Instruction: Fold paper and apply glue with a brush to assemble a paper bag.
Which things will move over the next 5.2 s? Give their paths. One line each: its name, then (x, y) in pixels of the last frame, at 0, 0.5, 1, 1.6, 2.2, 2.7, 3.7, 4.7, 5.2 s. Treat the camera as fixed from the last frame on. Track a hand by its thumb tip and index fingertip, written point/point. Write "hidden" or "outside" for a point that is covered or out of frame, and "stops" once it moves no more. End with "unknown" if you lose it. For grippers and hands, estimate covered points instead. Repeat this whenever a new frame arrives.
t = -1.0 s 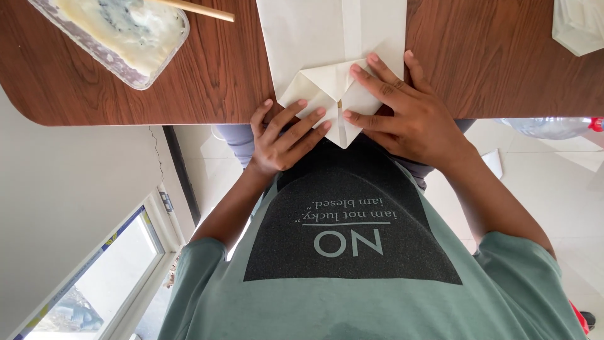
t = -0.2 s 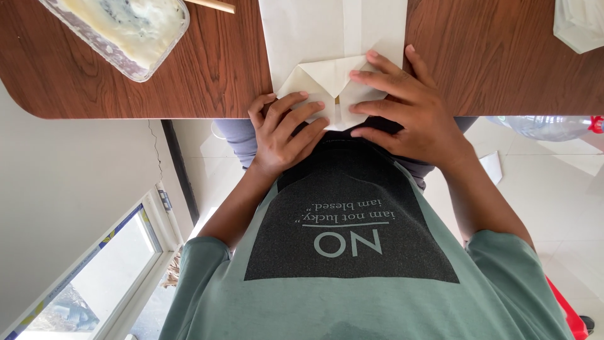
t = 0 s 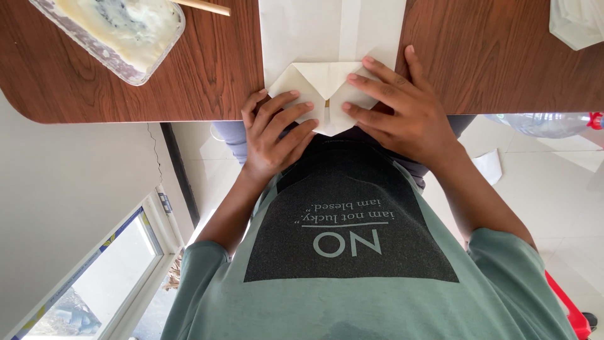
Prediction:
white folded paper bag: (331, 59) (331, 62) (332, 53) (332, 54) (330, 30) (329, 11) (309, 46) stops
wooden glue brush: (198, 5) (198, 5) (198, 5) (198, 5) (198, 5) outside (24, 50) outside outside
left hand: (314, 128)/(315, 124) (304, 119)/(310, 118) (310, 113)/(299, 111) (316, 107)/(315, 82) (332, 137)/(326, 22) (212, 46)/(226, 13) (224, 114)/(213, 120) (194, 106)/outside (194, 104)/outside
right hand: (353, 113)/(348, 110) (354, 127)/(349, 124) (350, 103)/(362, 101) (344, 101)/(347, 79) (331, 119)/(341, 25) (335, 45)/(342, 18) (136, 35)/(142, 4) (158, 7)/outside (158, 16)/(158, 2)

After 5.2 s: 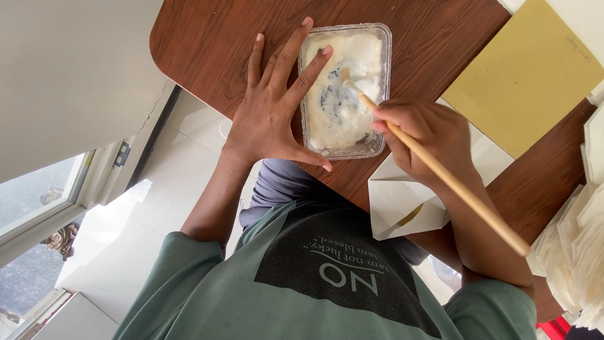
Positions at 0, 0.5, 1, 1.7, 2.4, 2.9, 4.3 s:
white folded paper bag: (422, 189) (422, 189) (422, 189) (422, 189) (422, 189) (422, 189) (463, 179)
wooden glue brush: (436, 165) (446, 141) (454, 160) (465, 158) (490, 89) (581, 132) (500, 304)
left hand: (338, 176)/(327, 50) (340, 176)/(323, 47) (341, 176)/(323, 48) (341, 176)/(321, 48) (338, 179)/(336, 71) (346, 185)/(358, 151) (455, 219)/(484, 172)
right hand: (375, 122)/(381, 115) (380, 113)/(379, 105) (376, 131)/(376, 121) (374, 133)/(371, 125) (449, 86)/(438, 91) outside/(582, 142) (471, 245)/(479, 226)

